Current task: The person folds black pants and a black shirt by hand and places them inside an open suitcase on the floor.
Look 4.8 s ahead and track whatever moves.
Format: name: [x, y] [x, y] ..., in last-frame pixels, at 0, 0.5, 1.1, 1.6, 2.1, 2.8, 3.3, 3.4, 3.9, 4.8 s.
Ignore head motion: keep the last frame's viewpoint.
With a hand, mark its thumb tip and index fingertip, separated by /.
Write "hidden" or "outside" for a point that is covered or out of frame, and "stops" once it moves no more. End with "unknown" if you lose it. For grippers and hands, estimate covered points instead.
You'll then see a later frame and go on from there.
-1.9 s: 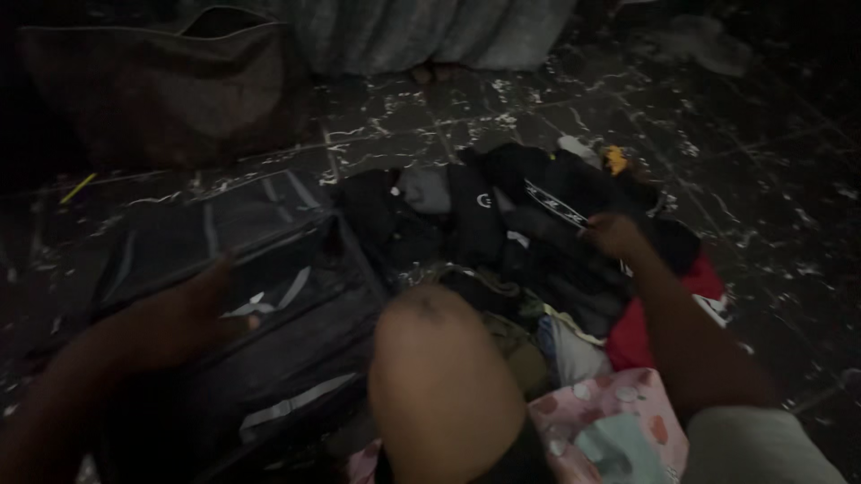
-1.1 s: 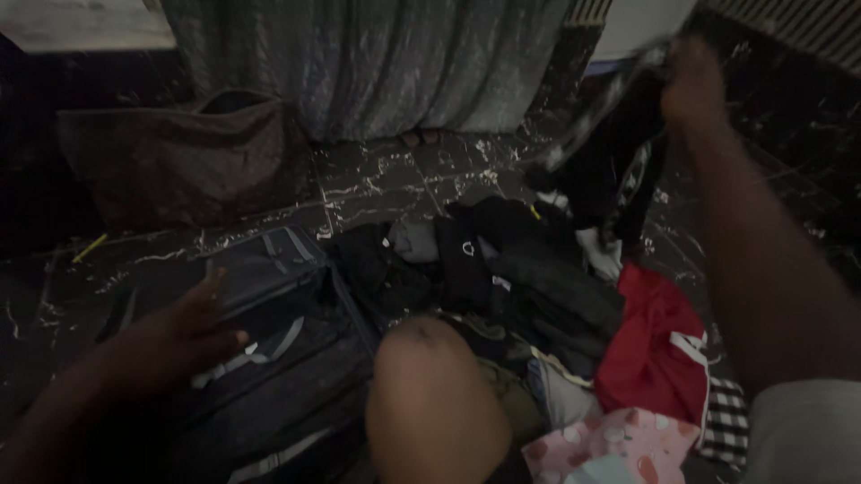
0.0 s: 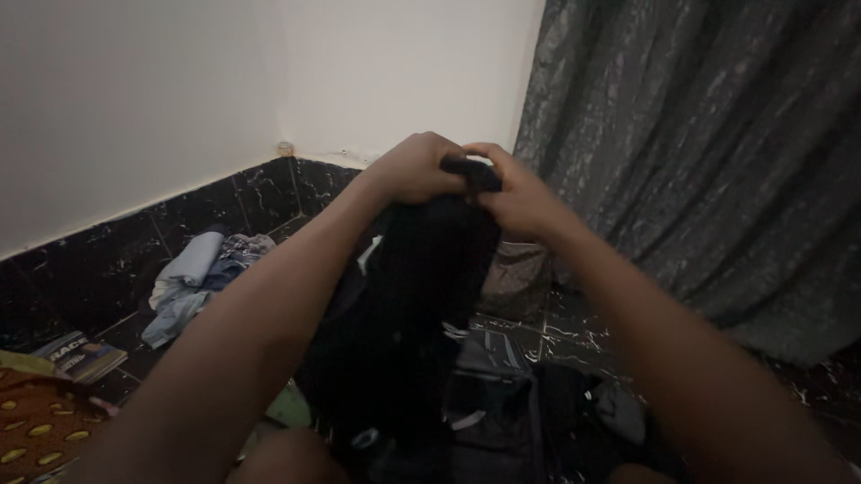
black pants with white side stripes: [404, 302] [505, 238] [471, 296] [457, 287] [465, 306] [470, 328] [459, 351] [460, 351] [458, 354] [432, 340]
left hand: [464, 186]/[466, 174] [384, 246]/[393, 242] [334, 241]/[323, 214] [330, 182]/[328, 161] [358, 189]/[348, 186] [355, 238]/[355, 235] [471, 264]/[460, 254] [471, 267]/[460, 258] [463, 286]/[452, 259] [409, 263]/[410, 250]
right hand: [465, 197]/[456, 148] [565, 100]/[540, 89] [613, 201]/[619, 180] [597, 203]/[607, 195] [600, 243]/[601, 228] [599, 257]/[605, 256] [486, 267]/[491, 264] [483, 273]/[488, 269] [492, 282]/[487, 263] [478, 343]/[484, 314]

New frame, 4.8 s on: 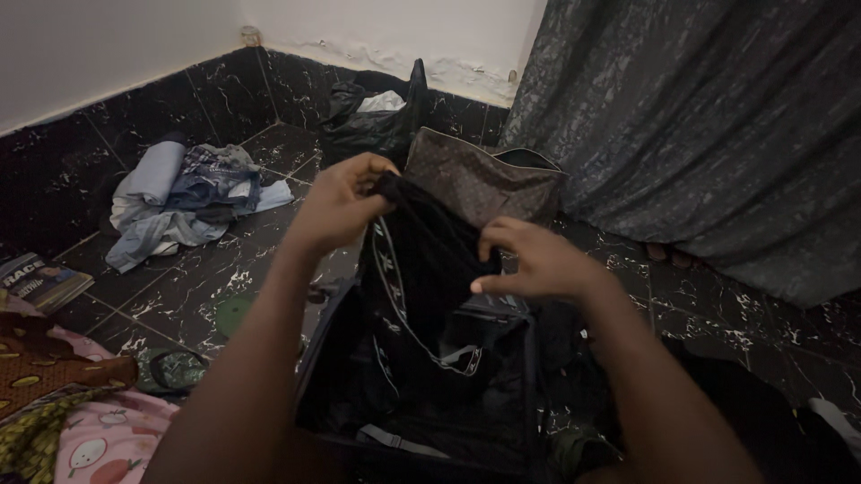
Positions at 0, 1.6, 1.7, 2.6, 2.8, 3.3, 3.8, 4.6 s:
black pants with white side stripes: [424, 289] [491, 155] [469, 161] [462, 294] [473, 249] [477, 305] [479, 283] [451, 278]
left hand: [396, 200]/[397, 184] outside outside [384, 154]/[399, 167] [391, 175]/[398, 177] [408, 209]/[422, 207] [415, 221]/[424, 225] [382, 189]/[388, 182]

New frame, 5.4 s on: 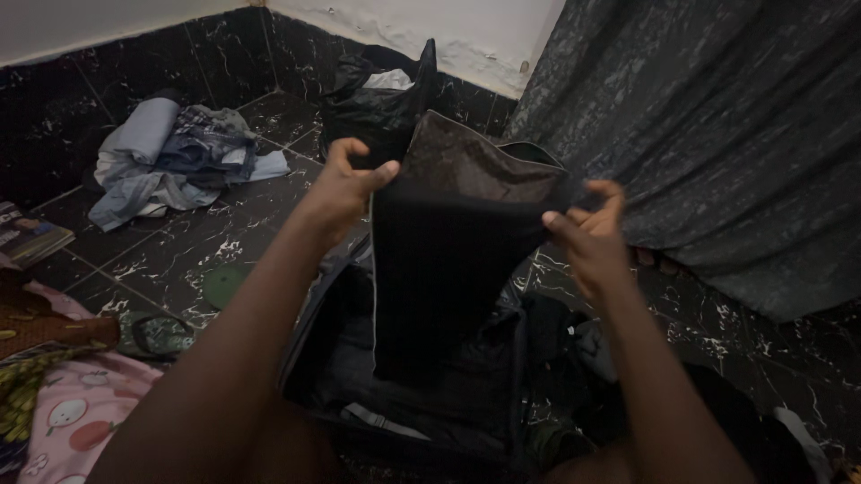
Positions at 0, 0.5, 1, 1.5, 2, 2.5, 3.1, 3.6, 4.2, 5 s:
black pants with white side stripes: [447, 266] [463, 269] [467, 247] [465, 249] [455, 269] [473, 266] [452, 280] [496, 241] [442, 270] [473, 267]
left hand: [396, 174]/[367, 151] [415, 196]/[399, 155] [418, 204]/[417, 164] [413, 191]/[407, 170] [402, 196]/[400, 186] [424, 234]/[429, 224] [426, 195]/[430, 214] [413, 181]/[422, 193] [392, 161]/[401, 173] [421, 206]/[425, 197]
right hand: [544, 221]/[572, 189] [540, 224]/[566, 185] [540, 219]/[546, 185] [542, 214]/[542, 200] [537, 239]/[537, 222] [577, 217]/[576, 204] [528, 247]/[520, 236] [642, 201]/[581, 181] [512, 244]/[506, 255] [551, 213]/[537, 215]

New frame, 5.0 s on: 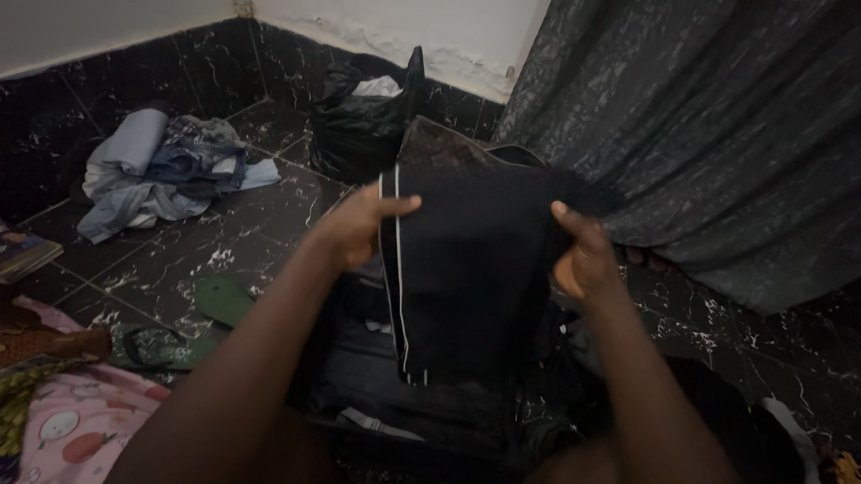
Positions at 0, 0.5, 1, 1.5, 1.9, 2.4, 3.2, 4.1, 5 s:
black pants with white side stripes: [471, 266] [491, 223] [499, 265] [486, 248] [456, 238] [448, 223] [470, 261] [480, 234] [474, 252]
left hand: [417, 206]/[422, 197] [400, 199]/[416, 200] [422, 212]/[436, 197] [420, 191]/[435, 179] [382, 187]/[393, 180] [360, 170]/[390, 182] [417, 197]/[428, 208] [416, 199]/[426, 170] [391, 182]/[403, 171]
right hand: [547, 211]/[534, 213] [552, 216]/[553, 195] [600, 212]/[580, 223] [574, 214]/[535, 218] [614, 201]/[561, 232] [523, 218]/[529, 207] [549, 208]/[518, 212] [556, 224]/[556, 191] [572, 226]/[530, 224]

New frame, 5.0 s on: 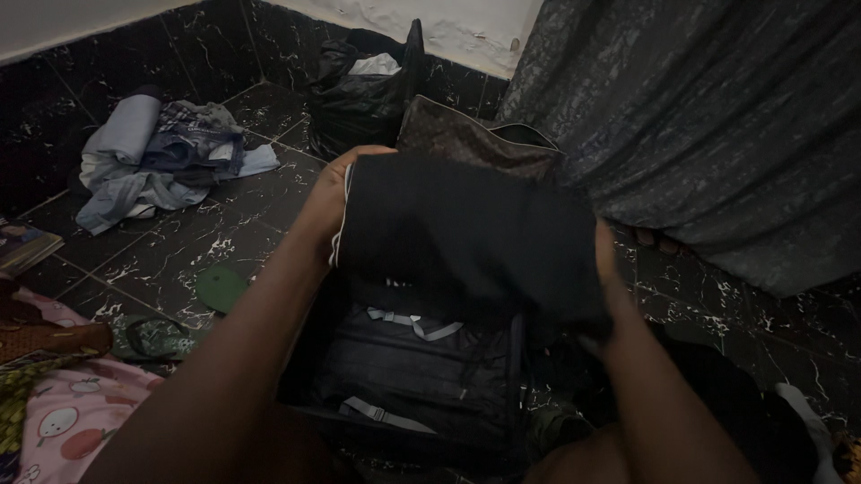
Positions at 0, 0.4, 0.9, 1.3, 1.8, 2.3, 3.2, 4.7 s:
black pants with white side stripes: [471, 239] [453, 218] [437, 210] [450, 262] [451, 274] [423, 301] [435, 274] [485, 229]
left hand: [384, 168]/[396, 156] [358, 153]/[405, 172] [379, 150]/[413, 154] [435, 185]/[451, 200] [432, 164]/[439, 208] [466, 212]/[453, 204] [451, 260]/[454, 195] [440, 245]/[455, 207]
right hand: [573, 210]/[528, 209] [528, 213]/[509, 212] [494, 231]/[503, 196] [513, 191]/[497, 187] [540, 177]/[501, 186] [451, 268]/[459, 234] [473, 239]/[473, 226] [527, 204]/[513, 199]

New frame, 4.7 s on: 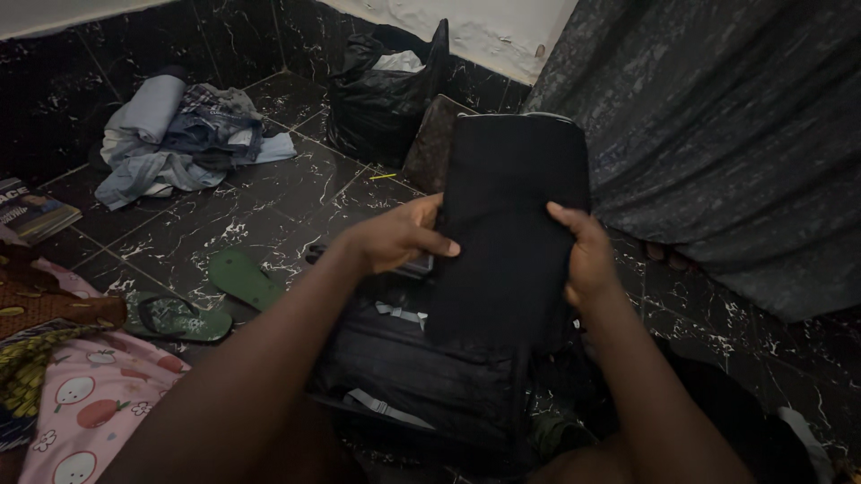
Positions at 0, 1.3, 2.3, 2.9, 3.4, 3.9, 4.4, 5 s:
black pants with white side stripes: [509, 229] [418, 197] [457, 223] [371, 330] [364, 338] [366, 340] [358, 340] [380, 351]
left hand: [465, 242]/[479, 204] [332, 123]/[357, 145] [431, 144]/[429, 156] [359, 274]/[356, 282] [355, 316]/[339, 320] [347, 334]/[328, 320] [342, 364]/[330, 331] [353, 349]/[363, 325]
right hand: [553, 207]/[537, 201] [469, 247]/[464, 236] [494, 189]/[483, 187] [394, 322]/[389, 324] [375, 341]/[391, 346] [363, 350]/[384, 353] [359, 358]/[382, 357] [415, 330]/[408, 342]

